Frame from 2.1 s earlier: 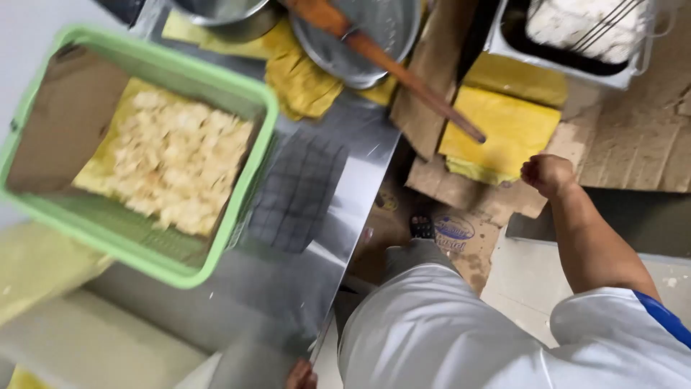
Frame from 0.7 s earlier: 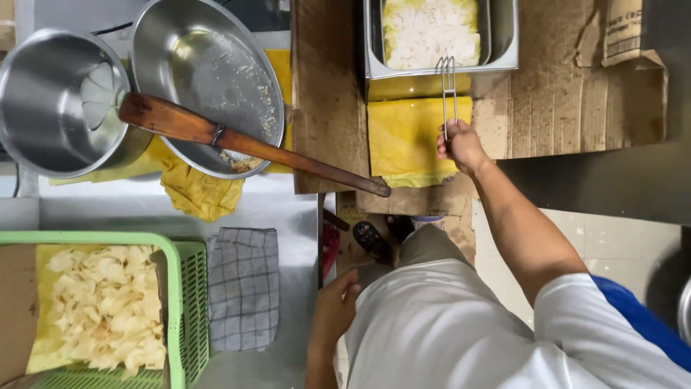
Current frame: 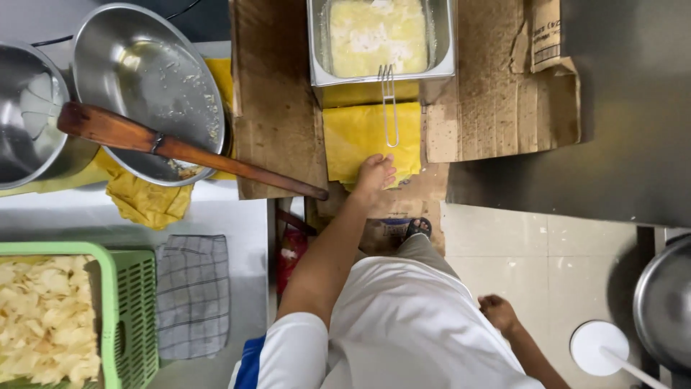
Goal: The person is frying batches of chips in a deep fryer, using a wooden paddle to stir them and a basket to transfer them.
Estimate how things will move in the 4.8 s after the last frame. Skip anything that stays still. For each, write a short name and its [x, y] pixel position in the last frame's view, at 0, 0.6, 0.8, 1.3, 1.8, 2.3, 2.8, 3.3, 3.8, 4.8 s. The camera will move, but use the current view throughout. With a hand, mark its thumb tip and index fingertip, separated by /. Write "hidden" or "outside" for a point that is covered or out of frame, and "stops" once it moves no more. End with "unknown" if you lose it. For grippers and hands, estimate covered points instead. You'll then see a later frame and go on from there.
wire fryer basket: [378, 39] [387, 35] [387, 30] [384, 29] [388, 31] [388, 27] [384, 34] stops
left hand: [391, 156]/[382, 156] [392, 123]/[393, 122] [383, 111]/[399, 128] [376, 117]/[394, 133] [389, 138]/[390, 137] [390, 131]/[396, 131] [392, 132]/[394, 124] [391, 134]/[393, 125] [388, 137]/[392, 124] [386, 137]/[390, 125]
right hand: [476, 296]/[482, 300] [528, 256]/[526, 260] [518, 264]/[516, 266] [505, 294]/[501, 301] [507, 286]/[503, 290] [508, 285]/[504, 290] [509, 285]/[505, 290] [507, 283]/[502, 286] [504, 287]/[502, 290] [498, 288]/[496, 292]

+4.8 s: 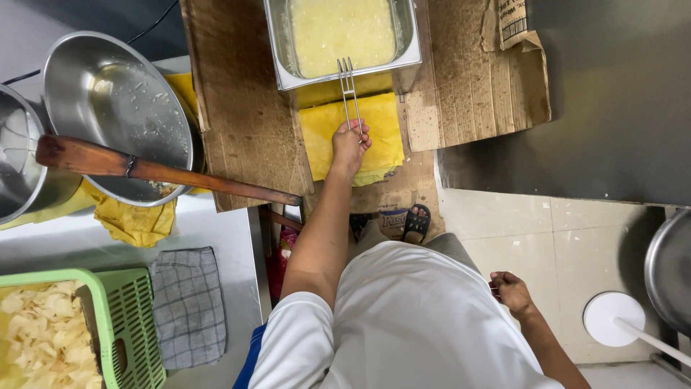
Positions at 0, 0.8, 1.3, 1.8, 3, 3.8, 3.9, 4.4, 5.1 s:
left hand: [359, 133]/[362, 121] [359, 132]/[362, 119] [358, 130]/[362, 119] [351, 137]/[352, 122] [360, 137]/[360, 124] [364, 132]/[366, 126] [365, 134]/[366, 127] [366, 132]/[365, 126] [368, 125]/[364, 97]
right hand: [490, 273]/[489, 276] [490, 274]/[489, 277] [592, 239]/[598, 234] outside outside [504, 284]/[502, 289] [509, 279]/[507, 280] [507, 272]/[504, 274] [513, 277]/[511, 278]

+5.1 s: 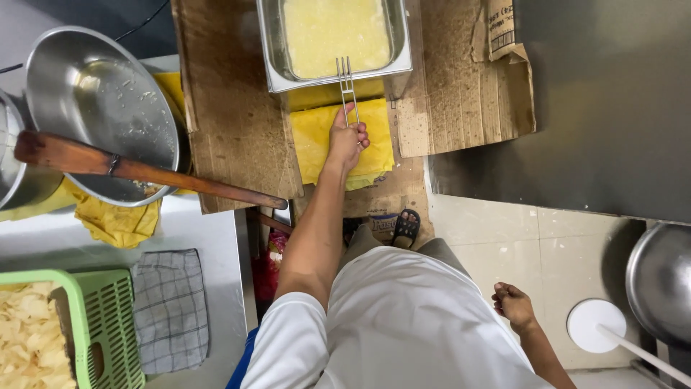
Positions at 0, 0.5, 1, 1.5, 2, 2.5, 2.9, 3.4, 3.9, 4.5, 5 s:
wire fryer basket: [337, 36] [335, 39] [342, 55] stops
single browned chip: hidden hidden hidden hidden hidden hidden hidden hidden [45, 355] outside outside
left hand: [357, 131]/[353, 103] [361, 138]/[347, 112] [352, 144]/[345, 138] [321, 300]/[323, 289] [321, 336]/[315, 331] outside/[240, 374] outside [20, 376]/outside [51, 362]/[42, 358] outside outside
right hand: [497, 283]/[494, 285] [495, 273]/[493, 275] [487, 274]/[485, 277] [479, 261]/[479, 262] [455, 226]/[455, 226] [395, 297]/[398, 292] [308, 284]/[311, 275] [312, 265]/[316, 252] [336, 264]/[342, 256] [300, 286]/[304, 275] [249, 353]/[250, 337]

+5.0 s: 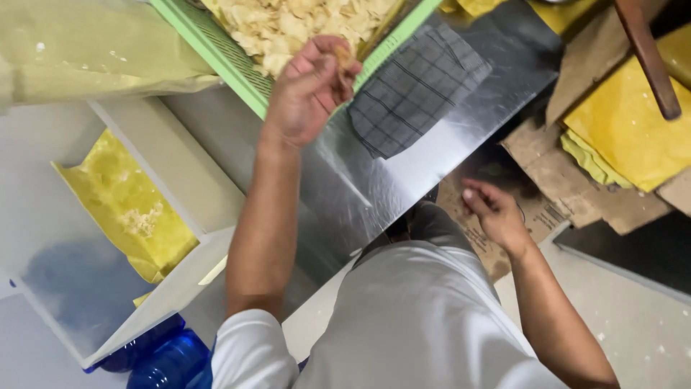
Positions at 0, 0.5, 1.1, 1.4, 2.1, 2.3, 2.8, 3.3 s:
single browned chip: [342, 57] [469, 244] hidden hidden hidden hidden hidden hidden
left hand: [339, 61]/[342, 48] [440, 225]/[443, 211] [417, 274]/[413, 255] [371, 319]/[352, 306] [379, 277]/[365, 267] [376, 282]/[359, 271] [337, 267]/[327, 256] [230, 274]/[223, 265]
right hand: [466, 192]/[463, 182] [465, 214]/[449, 222] [510, 168]/[490, 178] [506, 214]/[500, 221] [540, 287]/[535, 275] [545, 276]/[537, 266] [523, 274]/[525, 273] [464, 174]/[458, 171]

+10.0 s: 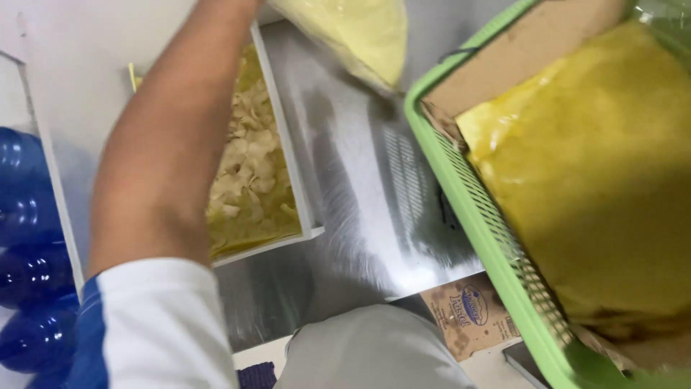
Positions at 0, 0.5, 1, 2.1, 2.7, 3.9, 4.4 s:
green plastic basket: hidden [484, 82] [448, 117] stops
translucent white plastic bin: [221, 146] [221, 146] [221, 146] [220, 166] [208, 169] [201, 150] [199, 153]
pile of fried chips: [246, 151] [246, 151] [246, 151] [180, 148] [238, 158] [264, 162] [262, 168]

